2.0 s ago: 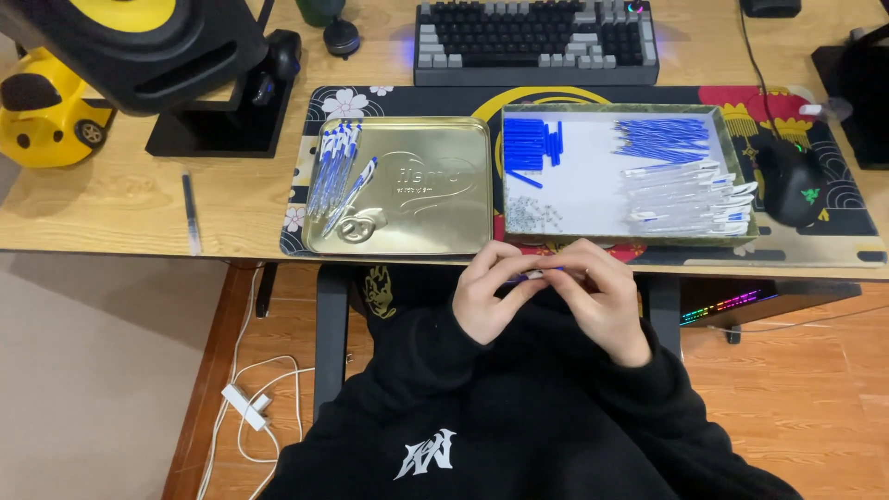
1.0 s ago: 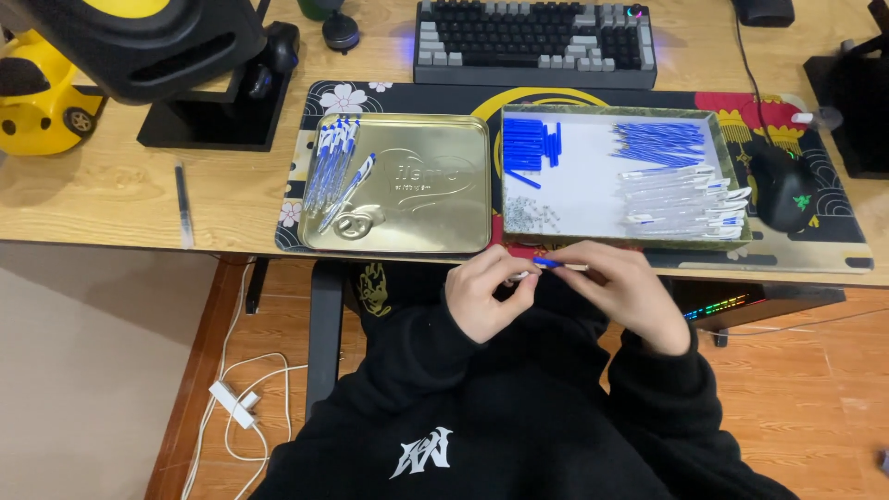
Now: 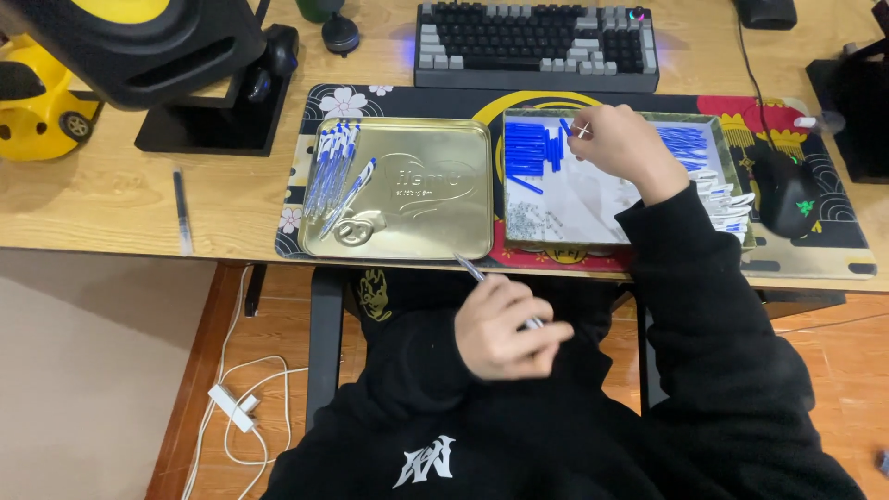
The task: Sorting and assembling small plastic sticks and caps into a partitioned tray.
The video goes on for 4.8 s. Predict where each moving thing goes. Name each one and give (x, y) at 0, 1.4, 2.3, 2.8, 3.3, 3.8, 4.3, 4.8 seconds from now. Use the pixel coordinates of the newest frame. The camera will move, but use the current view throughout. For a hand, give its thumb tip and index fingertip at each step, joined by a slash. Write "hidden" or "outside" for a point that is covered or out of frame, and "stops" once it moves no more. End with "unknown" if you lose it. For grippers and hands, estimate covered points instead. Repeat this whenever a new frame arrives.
clear pen with white clip: (497, 292) (498, 280) (556, 198) (692, 103) (642, 239) (593, 130) (552, 204) (590, 244)
thin blue ink refill: hidden hidden hidden (552, 228) (544, 227) (516, 216) (475, 202) (557, 201)
thin metal pick tool: (582, 131) hidden hidden (671, 165) hidden hidden hidden hidden
left hand: (552, 332)/(561, 325) (505, 303)/(501, 291) (530, 258)/(531, 244) (529, 261)/(533, 249) (525, 258)/(529, 246) (521, 255)/(525, 243) (496, 240)/(500, 231) (509, 250)/(509, 223)
right hand: (564, 143)/(572, 134) (510, 313)/(482, 309) (534, 224)/(529, 221) (632, 142)/(617, 134) (568, 193)/(556, 184) (574, 145)/(578, 143) (547, 216)/(553, 218) (546, 208)/(536, 198)

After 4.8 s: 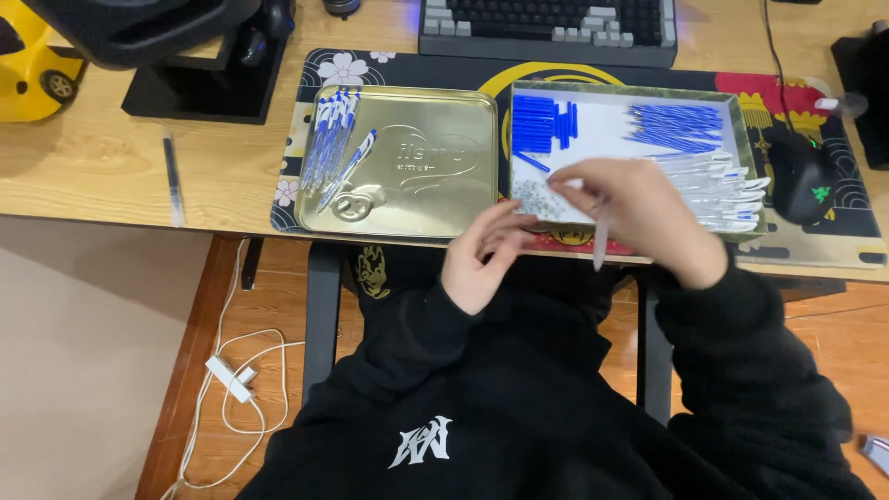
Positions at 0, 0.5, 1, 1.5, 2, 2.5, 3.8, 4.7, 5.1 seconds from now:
clear pen with white clip: (601, 229) (706, 119) (707, 192) hidden hidden hidden hidden hidden hidden
thin blue ink refill: (569, 183) (675, 122) hidden hidden hidden hidden hidden hidden hidden
clear pen with white clip: (349, 169) (349, 169) (349, 169) (390, 159) (513, 194) (544, 261) (575, 262) (569, 290) (520, 294)
thin metal pick tool: hidden hidden hidden hidden hidden (613, 270) (559, 258) (607, 283) (588, 275)
left hand: (516, 233)/(518, 205) (391, 181)/(397, 170) (382, 182)/(380, 171) (371, 181)/(363, 167) (442, 202)/(443, 183) (530, 254)/(537, 232) (529, 255)/(530, 233) (559, 282)/(565, 266) (551, 279)/(554, 281)
right hand: (557, 190)/(548, 179) (691, 127)/(701, 119) (718, 198)/(725, 200) (716, 198)/(718, 187) (675, 204)/(646, 211) (595, 258)/(562, 269) (567, 265)/(545, 262) (579, 276)/(572, 275) (584, 265)/(570, 273)

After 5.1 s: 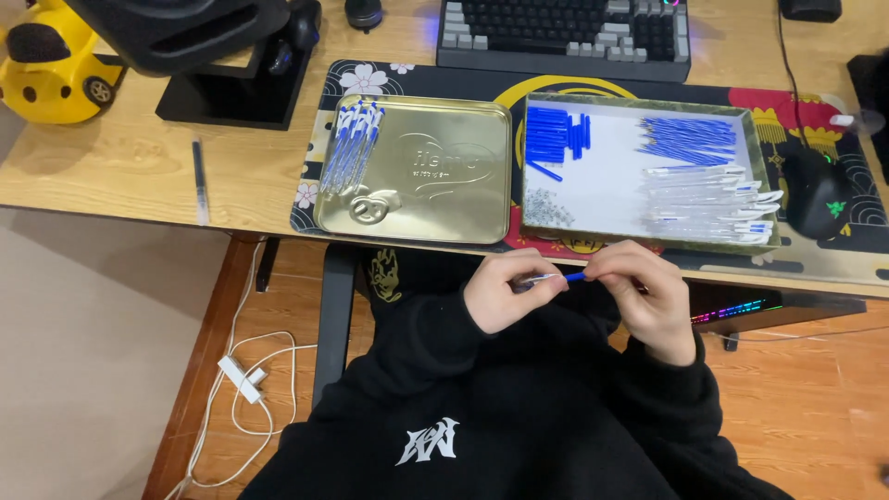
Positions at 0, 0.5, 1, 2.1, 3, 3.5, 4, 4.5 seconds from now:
clear pen with white clip: (536, 281) (536, 275) (539, 274) (474, 231) (505, 94) (464, 79) (515, 94) (507, 117)
blue plastic pen plunger: (575, 278) (594, 261) (574, 269) (606, 131) stops
thin blue ink refill: hidden hidden hidden hidden (583, 157) (669, 124) (702, 163) (700, 142)
thin metal pick tool: (600, 276) (631, 266) (604, 274) (612, 114) (693, 124) (755, 131) (790, 153) (750, 126)
left hand: (564, 280)/(566, 282) (563, 272)/(569, 266) (565, 271)/(565, 266) (545, 252)/(538, 252) (589, 148)/(579, 142) (557, 119)/(547, 114) (572, 168)/(568, 157) (549, 196)/(547, 185)
right hand: (597, 267)/(583, 274) (614, 264)/(611, 262) (590, 273)/(571, 259) (597, 120)/(609, 118) (583, 157)/(570, 162) (712, 137)/(702, 146) (749, 152)/(745, 152) (726, 134)/(726, 135)

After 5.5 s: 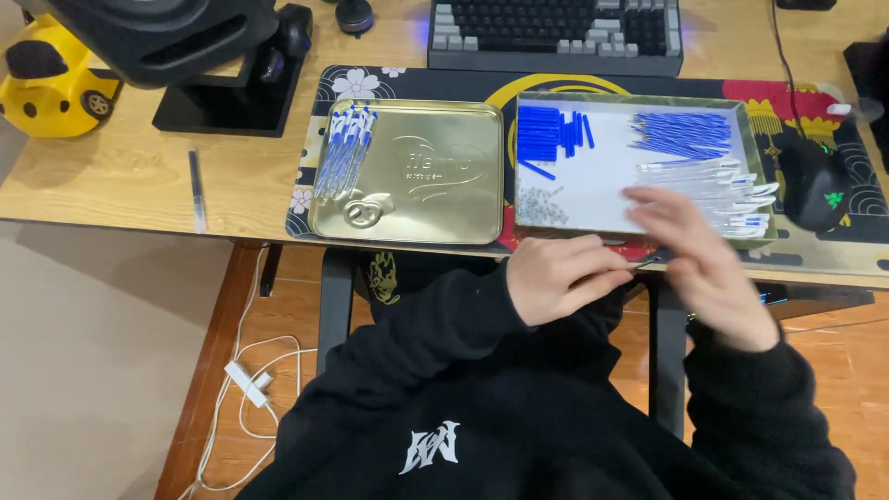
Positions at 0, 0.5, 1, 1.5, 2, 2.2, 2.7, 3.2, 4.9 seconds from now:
clear pen with white clip: (628, 267) (558, 297) (566, 315) (569, 323) (571, 324) (573, 325) (572, 314) (557, 272) (700, 167)
black computer mouse: (814, 183) (802, 166) (794, 179) (785, 184) (788, 188) (791, 187) (804, 180) (806, 200) (806, 200)
thin metal pick tool: (647, 260) (598, 285) (605, 312) (606, 326) (604, 328) (611, 326) (605, 314) (576, 272) hidden
left hand: (621, 278)/(625, 270) (584, 306)/(585, 306) (591, 325)/(595, 323) (590, 334)/(598, 329) (593, 335)/(598, 332) (598, 335)/(598, 332) (597, 323)/(597, 320) (568, 274)/(572, 268) unknown
right hand: (689, 240)/(645, 210) (788, 183)/(826, 146) (785, 193)/(809, 161) (772, 195)/(792, 162) (767, 196)/(793, 166) (771, 197)/(794, 166) (801, 187)/(830, 156) (575, 261)/(565, 251) (705, 172)/(702, 166)

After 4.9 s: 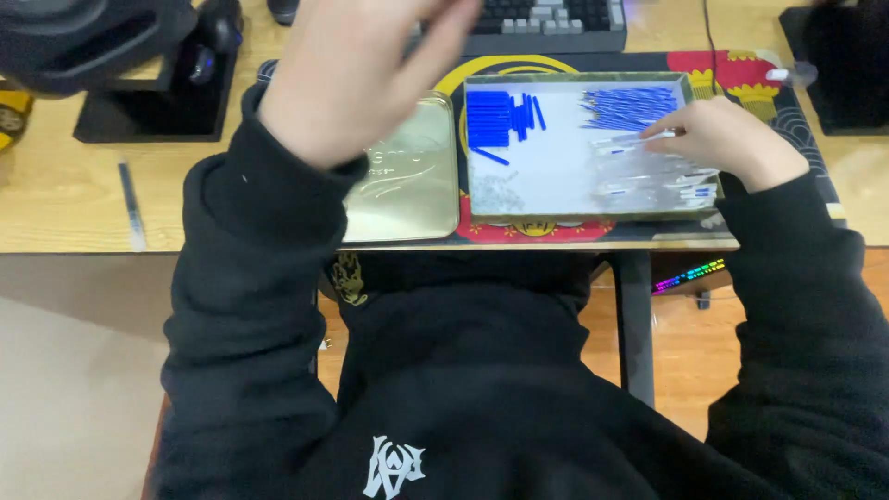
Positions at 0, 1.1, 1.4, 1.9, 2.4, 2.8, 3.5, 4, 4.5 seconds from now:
clear pen with white clip: hidden hidden (286, 78) (462, 225) (480, 243) (481, 247) (486, 254) (493, 261) (455, 230)
blue plastic pen plunger: hidden hidden hidden hidden hidden hidden hidden (513, 259) (583, 166)
thin metal pick tool: hidden (664, 204) (627, 191) (493, 253) (505, 246) (501, 251) (520, 248) (533, 262) (616, 181)
right hand: (646, 144)/(644, 137) (702, 195)/(665, 181) (675, 201)/(642, 191) (519, 247)/(493, 249) (525, 244)/(499, 239) (514, 247)/(491, 241) (559, 246)/(525, 252) (507, 259)/(507, 251) (592, 181)/(597, 169)

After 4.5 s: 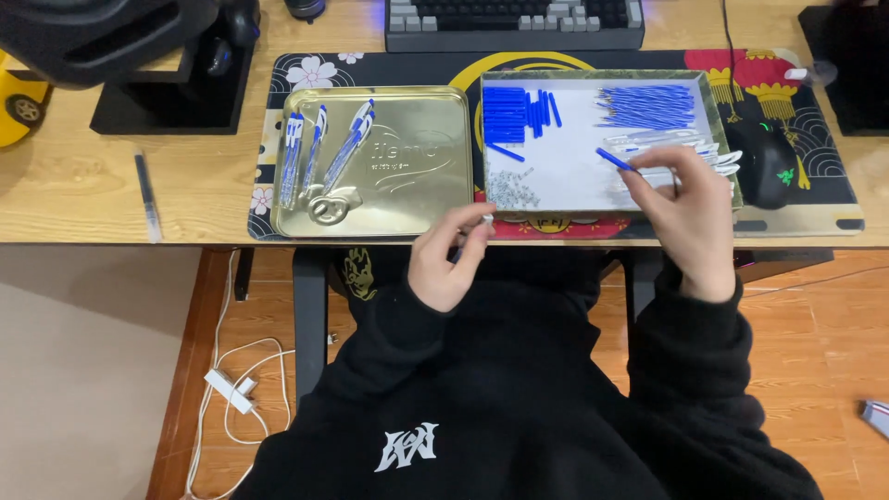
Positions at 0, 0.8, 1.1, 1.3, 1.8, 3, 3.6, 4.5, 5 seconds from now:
clear pen with white clip: (485, 222) (474, 248) (519, 243) (540, 211) (548, 107) (602, 86) (526, 222) (666, 122) (686, 166)
blue plastic pen plunger: (615, 160) (512, 82) hidden hidden hidden hidden hidden hidden hidden
thin blue ink refill: hidden hidden hidden hidden (516, 201) (502, 176) (497, 207) (613, 96) hidden
left hand: (483, 229)/(491, 208) (480, 226)/(480, 213) (463, 212)/(472, 201) (492, 218)/(498, 210) (507, 226)/(506, 217) (496, 217)/(500, 211) (502, 230)/(502, 208) (365, 174)/(351, 155) (344, 168)/(353, 135)
right hand: (623, 175)/(630, 163) (501, 86)/(508, 75) (497, 222)/(485, 201) (518, 219)/(512, 197) (528, 145)/(515, 138) (603, 118)/(612, 116) (521, 222)/(508, 213) (673, 153)/(671, 118) (701, 170)/(700, 171)

